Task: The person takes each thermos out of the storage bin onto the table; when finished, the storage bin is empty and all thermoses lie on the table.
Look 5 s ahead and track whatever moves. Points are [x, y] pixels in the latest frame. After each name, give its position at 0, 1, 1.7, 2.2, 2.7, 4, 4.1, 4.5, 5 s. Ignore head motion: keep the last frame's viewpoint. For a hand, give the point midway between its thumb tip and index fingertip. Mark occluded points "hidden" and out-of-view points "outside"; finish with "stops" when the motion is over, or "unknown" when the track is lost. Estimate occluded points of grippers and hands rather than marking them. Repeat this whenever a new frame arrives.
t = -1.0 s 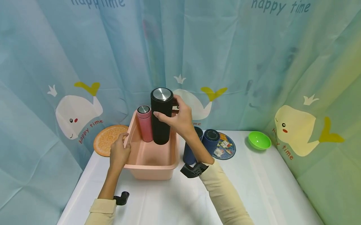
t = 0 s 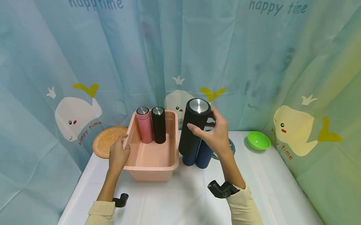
black thermos with steel cap: [193, 127] [194, 155] [193, 161] stops
right hand: [203, 117] [203, 147] [202, 153] [201, 153] [202, 154] [202, 153] [202, 152] [204, 151] [208, 143]

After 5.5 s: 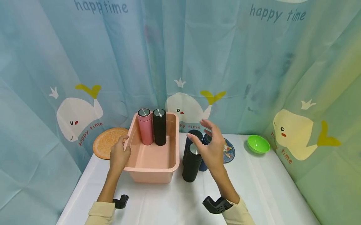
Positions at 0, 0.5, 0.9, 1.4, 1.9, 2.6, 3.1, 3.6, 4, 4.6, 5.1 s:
right hand: [202, 128] [181, 123] [170, 127] [168, 129] [169, 126] [169, 119] stops

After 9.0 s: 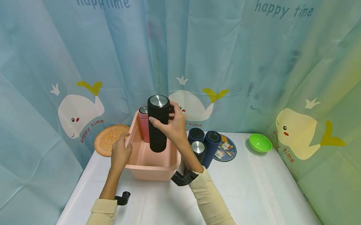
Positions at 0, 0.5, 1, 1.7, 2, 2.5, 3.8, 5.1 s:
black thermos with steel cap: [159, 124] [167, 129] [181, 139] [200, 155] [212, 158] [219, 161] [211, 163] [212, 164]
right hand: [165, 111] [174, 115] [190, 127] [210, 146] [221, 150] [229, 153] [221, 156] [223, 157]

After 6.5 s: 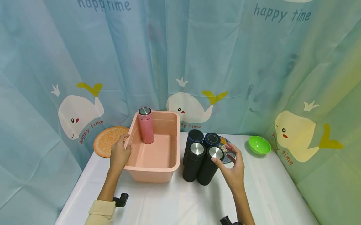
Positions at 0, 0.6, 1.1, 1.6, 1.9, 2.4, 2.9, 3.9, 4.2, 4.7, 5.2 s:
right hand: [228, 151] [229, 135] [214, 121] [186, 121] [172, 124] [163, 126] [158, 123] [156, 115] [156, 115] [153, 117] [153, 117]

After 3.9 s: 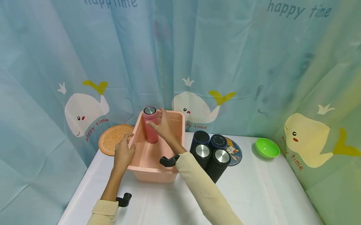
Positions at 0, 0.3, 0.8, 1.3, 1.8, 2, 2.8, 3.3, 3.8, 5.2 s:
pink thermos with steel cap: [151, 124] [151, 125] [151, 125] [151, 125] [151, 126] [151, 126] [153, 126] [150, 124] [148, 124] [161, 129]
right hand: [161, 115] [161, 115] [158, 116] [158, 116] [158, 117] [157, 117] [158, 116] [156, 113] [154, 111] [166, 114]

